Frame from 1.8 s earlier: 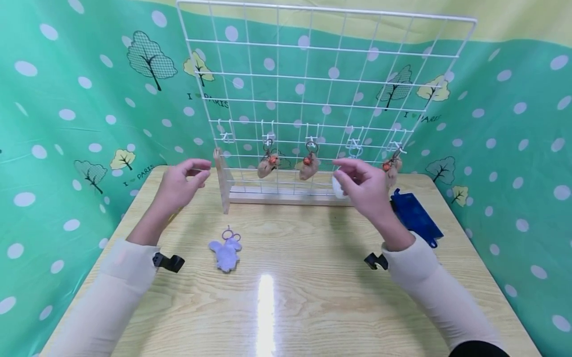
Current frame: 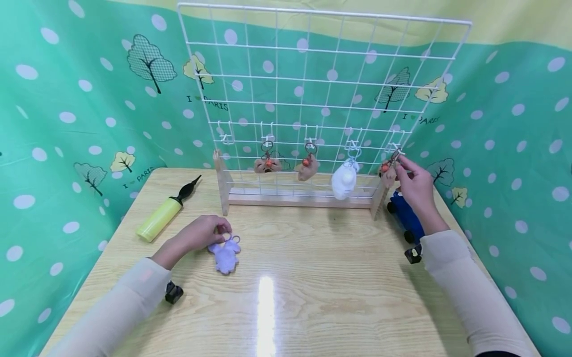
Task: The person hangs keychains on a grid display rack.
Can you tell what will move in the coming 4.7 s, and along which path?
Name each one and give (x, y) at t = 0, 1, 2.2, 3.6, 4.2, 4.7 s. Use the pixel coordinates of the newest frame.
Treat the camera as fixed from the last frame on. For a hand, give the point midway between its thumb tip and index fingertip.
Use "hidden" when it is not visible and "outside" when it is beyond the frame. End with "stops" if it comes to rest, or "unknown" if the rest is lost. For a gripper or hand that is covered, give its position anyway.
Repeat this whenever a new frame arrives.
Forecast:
purple plush keychain: (225, 255) (225, 255) (234, 217) (228, 163) stops
left hand: (223, 238) (223, 238) (226, 199) (219, 139) (222, 138) (215, 136)

